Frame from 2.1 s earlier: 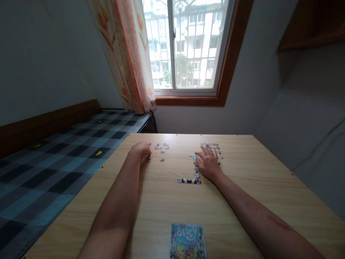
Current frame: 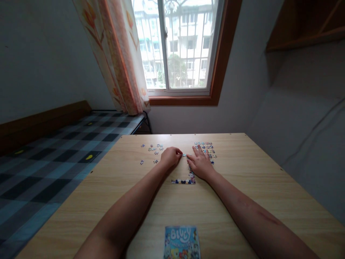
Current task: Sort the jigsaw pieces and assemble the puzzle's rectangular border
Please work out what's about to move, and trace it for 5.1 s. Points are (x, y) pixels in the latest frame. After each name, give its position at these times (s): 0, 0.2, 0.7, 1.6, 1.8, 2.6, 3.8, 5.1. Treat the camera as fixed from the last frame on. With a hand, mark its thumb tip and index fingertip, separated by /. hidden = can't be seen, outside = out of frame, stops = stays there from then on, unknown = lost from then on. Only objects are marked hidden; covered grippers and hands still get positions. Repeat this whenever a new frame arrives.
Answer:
left hand: (181, 154)/(182, 154) (181, 155)/(182, 155) (181, 155)/(182, 154) (179, 153)/(181, 154) (169, 142)/(170, 142) (151, 151)/(153, 149) (176, 153)/(177, 153) (179, 153)/(178, 151)

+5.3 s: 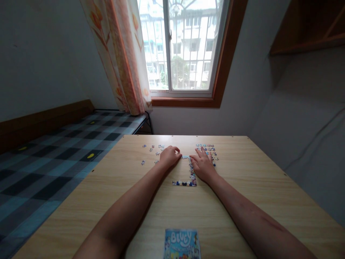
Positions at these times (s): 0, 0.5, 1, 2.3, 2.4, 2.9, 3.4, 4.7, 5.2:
left hand: (181, 154)/(180, 152) (159, 143)/(161, 143) (173, 150)/(175, 153) (171, 154)/(173, 155) (171, 154)/(173, 155) (173, 156)/(176, 156) (175, 156)/(177, 156) (146, 126)/(149, 127) (129, 150)/(133, 149)

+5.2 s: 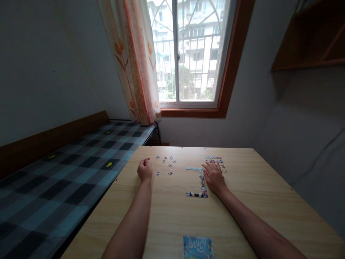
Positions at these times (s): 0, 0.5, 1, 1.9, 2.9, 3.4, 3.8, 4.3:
left hand: (146, 160)/(149, 159) (148, 160)/(151, 159) (152, 162)/(154, 162) (154, 162)/(156, 162) (169, 166)/(171, 165) (168, 166)/(169, 166) (168, 165)/(169, 166) (168, 162)/(169, 162)
right hand: (205, 170)/(202, 166) (205, 165)/(202, 160) (200, 151)/(197, 149) (209, 192)/(218, 192) (213, 195)/(213, 193) (213, 192)/(213, 193) (213, 191)/(214, 192) (214, 193)/(218, 195)

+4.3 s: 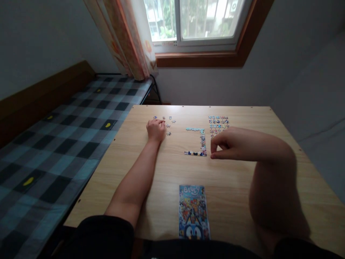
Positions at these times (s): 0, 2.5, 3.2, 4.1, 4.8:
right hand: (211, 157)/(216, 159) (211, 145)/(221, 153) (213, 144)/(222, 152) (214, 142)/(223, 152) (213, 140)/(221, 149)

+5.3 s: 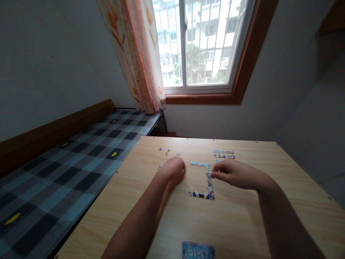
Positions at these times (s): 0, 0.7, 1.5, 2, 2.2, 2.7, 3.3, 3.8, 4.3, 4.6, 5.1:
light blue jigsaw piece: hidden (186, 170) (192, 166) stops
left hand: (183, 169)/(186, 172) (183, 168)/(188, 169) (189, 166)/(191, 167) (190, 165)/(191, 165) (190, 165)/(191, 165) (190, 165)/(191, 166) (189, 164)/(191, 161) (191, 165)/(193, 163) (187, 156)/(187, 157) (188, 158)/(185, 165) (184, 159)/(184, 163)
right hand: (211, 174)/(215, 181) (199, 169)/(195, 169) (200, 166)/(196, 162) (198, 166)/(195, 163) (198, 166)/(194, 164) (197, 167)/(193, 167) (200, 164)/(195, 161) (200, 165)/(195, 164) (203, 163)/(197, 160) (205, 162)/(199, 160) (205, 158)/(204, 160)

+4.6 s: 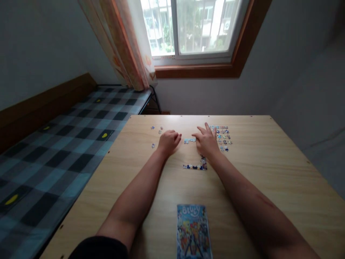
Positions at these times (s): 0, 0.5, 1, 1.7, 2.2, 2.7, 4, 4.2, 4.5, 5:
light blue jigsaw piece: (171, 131) (171, 131) (171, 131) (171, 131) (171, 131) (171, 131) (185, 141) stops
left hand: (181, 135)/(178, 142) (177, 136)/(176, 141) (172, 133)/(171, 138) (127, 124)/(136, 131) (137, 126)/(144, 130) (170, 132)/(171, 130) (187, 140)/(185, 140) (187, 141)/(185, 141) (187, 141)/(185, 141) (182, 138)/(182, 138)
right hand: (197, 139)/(191, 137) (198, 134)/(196, 136) (205, 131)/(201, 131) (213, 140)/(208, 137) (213, 141)/(207, 137) (214, 142)/(207, 138) (188, 143)/(185, 143) (187, 143)/(185, 143) (188, 142)/(185, 144) (187, 145)/(185, 147)

